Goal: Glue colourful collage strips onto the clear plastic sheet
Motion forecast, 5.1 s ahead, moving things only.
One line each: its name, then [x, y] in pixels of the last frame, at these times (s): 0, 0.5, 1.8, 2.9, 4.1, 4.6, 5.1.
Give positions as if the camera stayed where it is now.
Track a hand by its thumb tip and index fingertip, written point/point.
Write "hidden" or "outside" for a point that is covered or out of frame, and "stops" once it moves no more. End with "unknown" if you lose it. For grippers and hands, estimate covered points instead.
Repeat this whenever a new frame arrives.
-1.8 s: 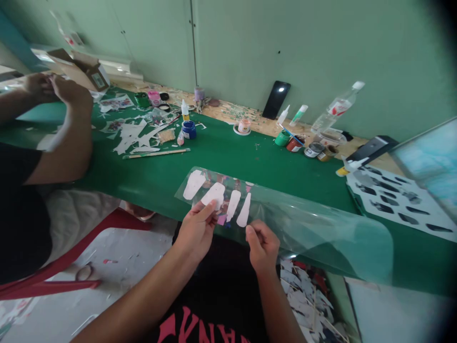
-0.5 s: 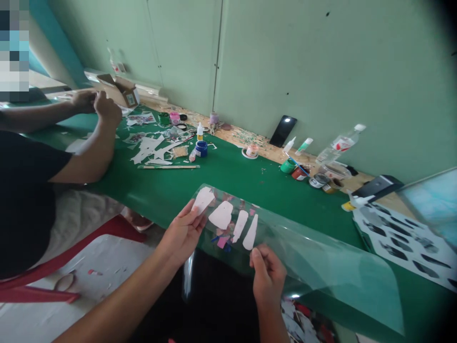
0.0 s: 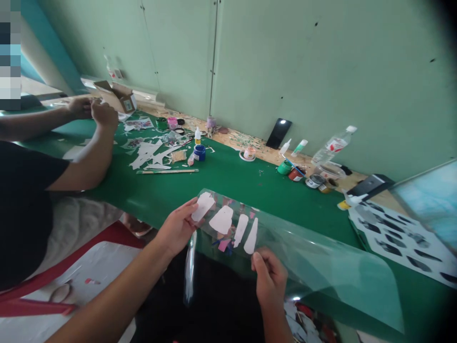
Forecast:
clear plastic sheet with colourful collage pieces: [286, 257] [288, 260] [283, 284] [288, 281] [296, 281] stops
left hand: [199, 205]/[200, 197] [207, 204]/[200, 188] [208, 236]/[200, 208] [209, 233]/[203, 209] [215, 224]/[209, 204] stops
right hand: [256, 253]/[256, 270] [259, 258]/[260, 275] [256, 317]/[259, 341] [257, 313]/[260, 338] [266, 317]/[270, 342] stops

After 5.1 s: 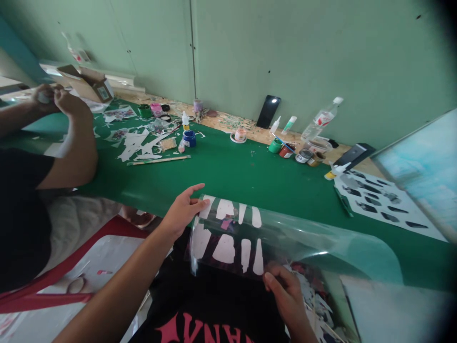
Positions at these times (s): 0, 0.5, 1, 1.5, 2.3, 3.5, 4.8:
clear plastic sheet with colourful collage pieces: [289, 243] [283, 219] [269, 211] [274, 207] [275, 211] stops
left hand: [212, 201]/[205, 186] [201, 187]/[196, 182] [211, 196]/[215, 192] [224, 190]/[224, 181] [214, 204]/[216, 192] [225, 201]/[223, 190] [238, 190]/[235, 183]
right hand: [265, 272]/[270, 290] [282, 210]/[279, 225] [251, 192]/[252, 198] [254, 190]/[253, 197] stops

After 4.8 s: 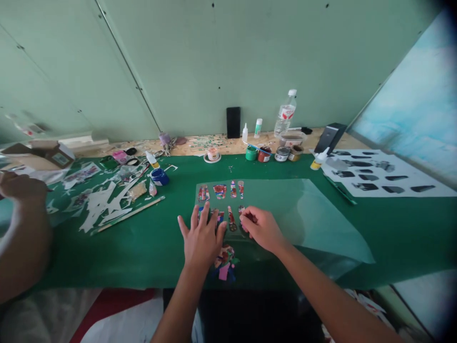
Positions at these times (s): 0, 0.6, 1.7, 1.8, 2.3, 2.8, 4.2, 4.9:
left hand: [223, 222]/[220, 211] [225, 227]/[224, 215] [218, 250]/[216, 233] [222, 248]/[218, 231] [246, 231]/[236, 216] [247, 237]/[236, 221] [258, 222]/[248, 211] [255, 220]/[246, 208]
right hand: [242, 216]/[243, 223] [242, 216]/[242, 221] [243, 217]/[244, 222] [243, 217]/[244, 223] [243, 215]/[245, 222] [256, 204]/[255, 209] [265, 200]/[264, 204] [264, 200]/[263, 204]

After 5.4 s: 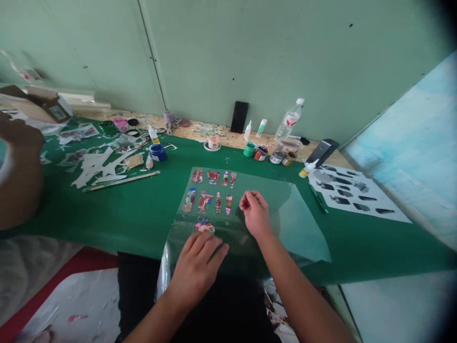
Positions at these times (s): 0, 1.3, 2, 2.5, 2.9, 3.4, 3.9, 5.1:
left hand: [222, 249]/[229, 247] [234, 253]/[238, 249] [262, 241]/[267, 244] [269, 242]/[273, 245] [270, 243]/[275, 245] [282, 250]/[287, 248] [260, 231]/[263, 244] [276, 235]/[274, 226]
right hand: [248, 192]/[247, 196] [334, 183]/[282, 160] [331, 185]/[294, 177] [343, 192]/[303, 177] [324, 183]/[302, 179] [312, 194]/[298, 179] [326, 194]/[302, 180] [349, 258]/[274, 183]

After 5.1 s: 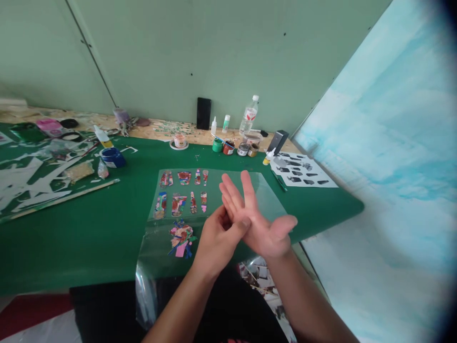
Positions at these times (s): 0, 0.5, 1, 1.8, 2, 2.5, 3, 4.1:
clear plastic sheet with colourful collage pieces: [218, 216] [218, 216] [218, 216] [218, 216] [218, 216] [218, 216] [218, 216] [208, 224]
right hand: [297, 219]/[240, 171] [221, 228]/[214, 223] [209, 239]/[203, 240] [200, 239]/[196, 243] [202, 238]/[198, 243] [209, 241]/[205, 254] [197, 238]/[193, 252] [280, 246]/[277, 243]

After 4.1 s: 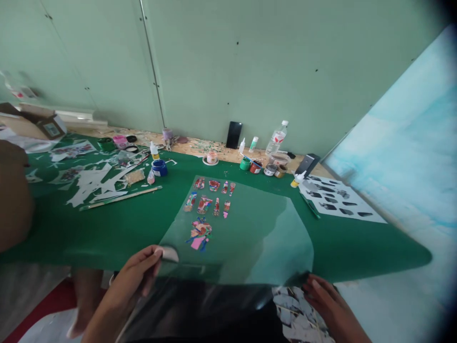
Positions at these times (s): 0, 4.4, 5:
clear plastic sheet with colourful collage pieces: [236, 240] hidden [237, 228]
thin green craft tool: [311, 206] [305, 213] [307, 214]
right hand: [314, 282]/[309, 278] [315, 223]/[311, 221] [318, 224]/[315, 223]

